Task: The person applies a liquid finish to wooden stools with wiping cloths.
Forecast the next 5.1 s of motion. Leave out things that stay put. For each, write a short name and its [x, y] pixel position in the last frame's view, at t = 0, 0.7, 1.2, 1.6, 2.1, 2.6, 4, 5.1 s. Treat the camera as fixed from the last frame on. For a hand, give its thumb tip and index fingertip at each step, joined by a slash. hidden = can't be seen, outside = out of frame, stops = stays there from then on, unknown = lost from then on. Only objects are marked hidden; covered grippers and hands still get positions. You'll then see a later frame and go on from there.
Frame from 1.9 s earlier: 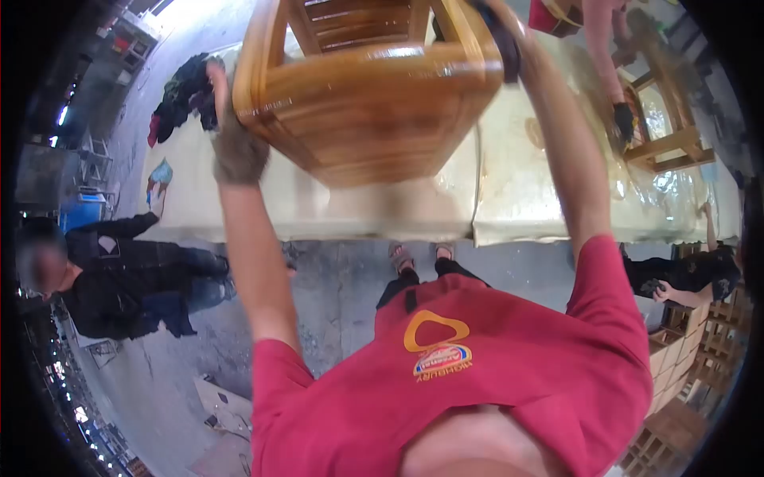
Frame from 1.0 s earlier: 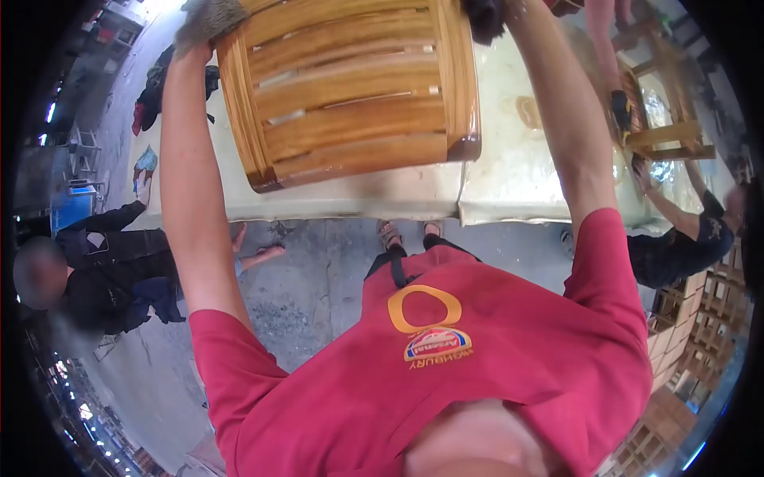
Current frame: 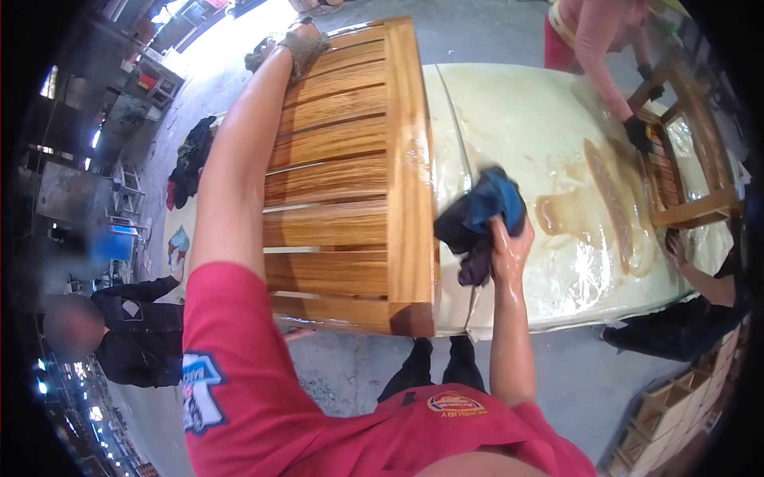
slatted wooden stool: [340, 185] [340, 185] [340, 185] [340, 185] [340, 185] [340, 185] [321, 170] [352, 270]
gray-brown wiping cloth: [290, 50] [279, 292] [391, 305] [244, 257] [407, 299] [390, 158] [354, 232] [432, 298]
blue and dark purple rag bundle: [481, 221] [509, 252] [532, 257] [519, 250] [514, 263] [496, 256] [364, 108] [467, 306]
left hand: [306, 65]/[308, 44] [258, 270]/[237, 247] [447, 333]/[433, 295] [233, 279]/[224, 262] [391, 307]/[380, 293] [401, 130]/[396, 116] [363, 250]/[349, 235] [401, 272]/[398, 264]
right hand: [492, 209]/[505, 192] [514, 230]/[512, 222] [531, 235]/[529, 230] [521, 237]/[522, 228] [516, 244]/[516, 238] [499, 243]/[504, 237] [343, 104]/[344, 99] [466, 285]/[463, 264]

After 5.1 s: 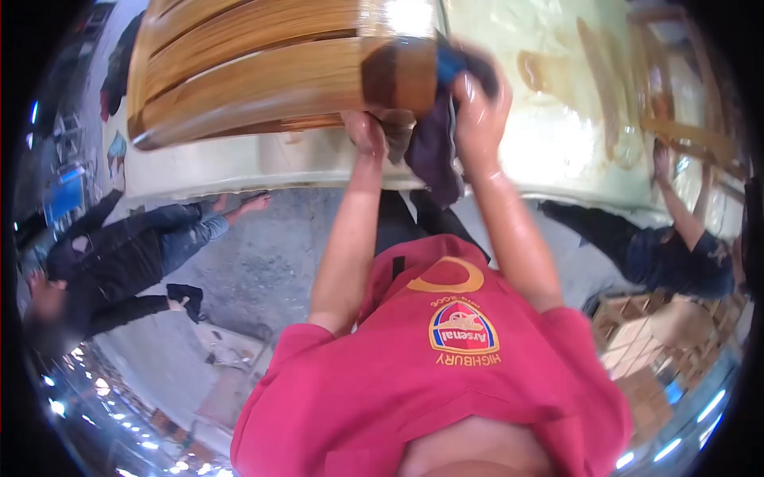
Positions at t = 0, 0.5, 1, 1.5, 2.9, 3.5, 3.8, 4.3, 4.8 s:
slatted wooden stool: [286, 66] [271, 95] [245, 79] [302, 28] outside outside outside [212, 8] [177, 24]
gray-brown wiping cloth: [394, 131] [366, 128] [303, 149] [251, 159] [244, 78] outside outside [172, 182] [106, 231]
blue and dark purple rag bundle: [448, 113] [479, 95] [315, 8] outside outside outside outside [273, 105] [292, 105]
left hand: [355, 100]/[351, 91] [387, 124]/[374, 105] [315, 126]/[309, 129] [243, 159]/[251, 153] [227, 92]/[239, 74] outside outside [144, 187]/[148, 171] [110, 228]/[91, 251]
right hand: [447, 85]/[443, 58] [478, 82]/[479, 57] outside outside outside outside outside [275, 77]/[306, 38] [305, 98]/[300, 87]

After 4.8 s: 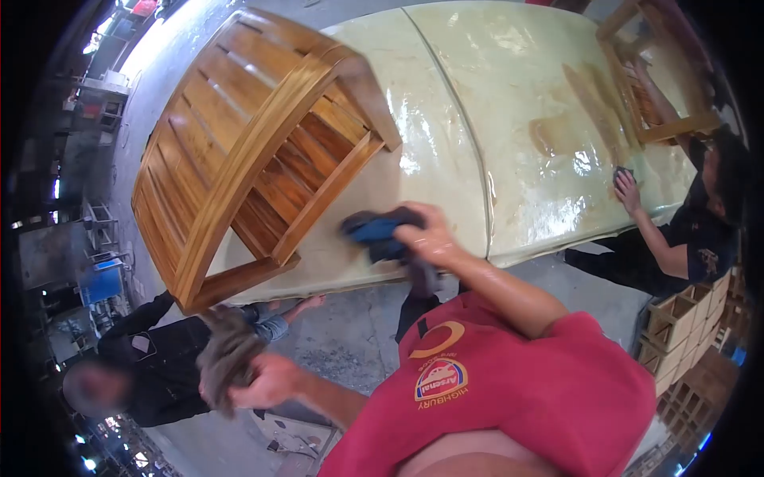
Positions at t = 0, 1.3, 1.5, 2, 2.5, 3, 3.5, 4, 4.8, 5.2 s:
slatted wooden stool: [257, 161] [276, 167] [276, 160] [316, 140] [436, 162] [468, 173] [370, 123] [334, 104] [272, 172] [266, 270]
gray-brown wiping cloth: [227, 355] [341, 166] [407, 210] [367, 228] [371, 207] [375, 184] [381, 157] [357, 153] [392, 215] [371, 196]
blue and dark purple rag bundle: [388, 238] [512, 163] [445, 141] [444, 209] [536, 226] [533, 189] [509, 172] [348, 54] [428, 142] [508, 207]
left hand: [230, 352]/[213, 373] [343, 198]/[334, 194] [343, 212]/[338, 208] [367, 189]/[364, 184] [447, 133]/[447, 125] [449, 123]/[451, 111] [389, 140]/[387, 121] [365, 155]/[361, 135] [373, 155]/[364, 143] [383, 176]/[369, 170]
right hand: [399, 232]/[389, 221] [516, 175]/[512, 149] [457, 180]/[458, 140] [446, 200]/[448, 188] [541, 221]/[543, 213] [514, 227]/[528, 176] [503, 177]/[504, 153] [340, 56]/[341, 34] [411, 155]/[409, 145] [509, 201]/[509, 188]

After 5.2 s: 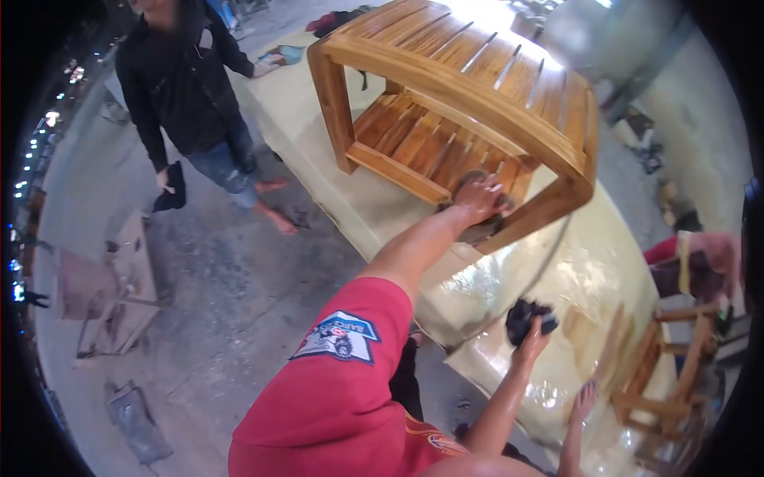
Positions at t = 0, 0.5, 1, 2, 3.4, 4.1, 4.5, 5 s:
slatted wooden stool: [454, 113] [363, 55] stops
gray-brown wiping cloth: [480, 205] [260, 383] [226, 415] outside [470, 329] [484, 275] [428, 173] [364, 160]
blue and dark purple rag bundle: [529, 322] [488, 393] [448, 446] outside [507, 357] [538, 310] [520, 302] [513, 268]
left hand: [505, 206]/[500, 194] [251, 384]/[249, 384] [214, 417]/[221, 412] outside [432, 354]/[445, 325] [466, 292]/[490, 264] [413, 190]/[427, 154] [356, 160]/[368, 135]
right hand: [538, 317]/[540, 313] [446, 424]/[447, 418] [447, 431]/[443, 424] outside [522, 339]/[490, 339] [500, 284]/[540, 276] [554, 315]/[532, 281] [558, 267]/[530, 234]

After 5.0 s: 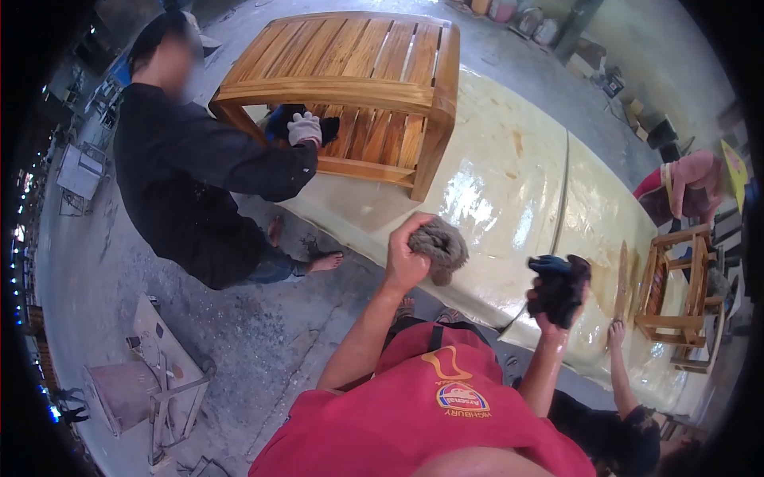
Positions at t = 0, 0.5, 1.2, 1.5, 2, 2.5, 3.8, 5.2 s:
gray-brown wiping cloth: [439, 247] [411, 213] [430, 221] [431, 221] [433, 223] [439, 227] [443, 228] [438, 240]
blue and dark purple rag bundle: [557, 289] [556, 291] [519, 293] [522, 291] [519, 287] [519, 286] [524, 296] [522, 292]
left hand: [429, 246]/[436, 224] [415, 224]/[407, 205] [448, 230]/[452, 220] [450, 232]/[452, 221] [450, 232]/[451, 223] [446, 235]/[449, 224] [448, 243]/[441, 215] [454, 236]/[455, 230]
right hand: [587, 282]/[564, 260] [557, 275]/[559, 274] [515, 284]/[527, 282] [518, 280]/[520, 286] [517, 274]/[525, 282] [517, 273]/[524, 284] [524, 288]/[533, 291] [518, 278]/[524, 283]

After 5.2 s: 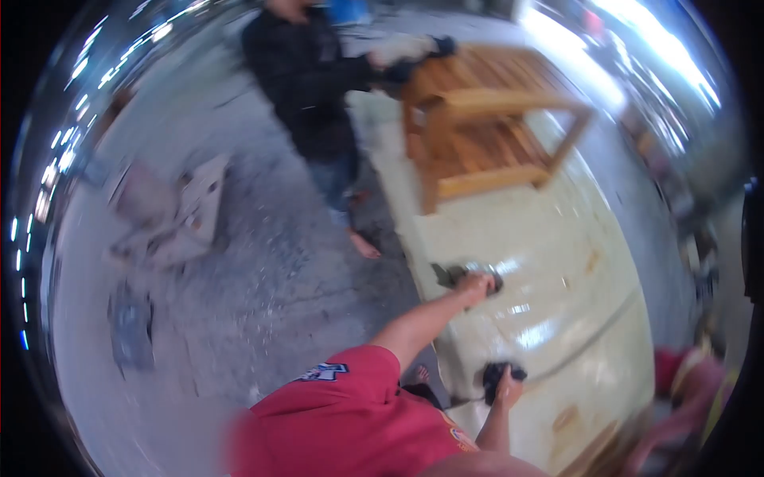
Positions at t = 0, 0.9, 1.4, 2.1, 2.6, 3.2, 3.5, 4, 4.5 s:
gray-brown wiping cloth: [472, 280] [399, 325] [299, 432] [304, 433] [334, 393] [397, 302] [418, 257] [433, 117] [440, 108]
blue and dark purple rag bundle: [501, 382] [499, 377] [503, 378] [499, 375] [508, 410] [534, 351] [517, 333] [512, 240] [480, 140]
left hand: [486, 286]/[491, 284] [399, 330]/[388, 316] [298, 423]/[301, 423] [297, 430]/[295, 430] [313, 397]/[310, 395] [386, 305]/[384, 287] [410, 256]/[412, 238] [432, 115]/[436, 109] [442, 108]/[445, 104]
right hand: [508, 366]/[510, 377] [504, 365]/[498, 367] [505, 366]/[506, 371] [505, 362]/[499, 361] [518, 401]/[524, 406] [518, 379]/[548, 371] [510, 339]/[547, 338] [518, 229]/[520, 236] [521, 101]/[531, 92]

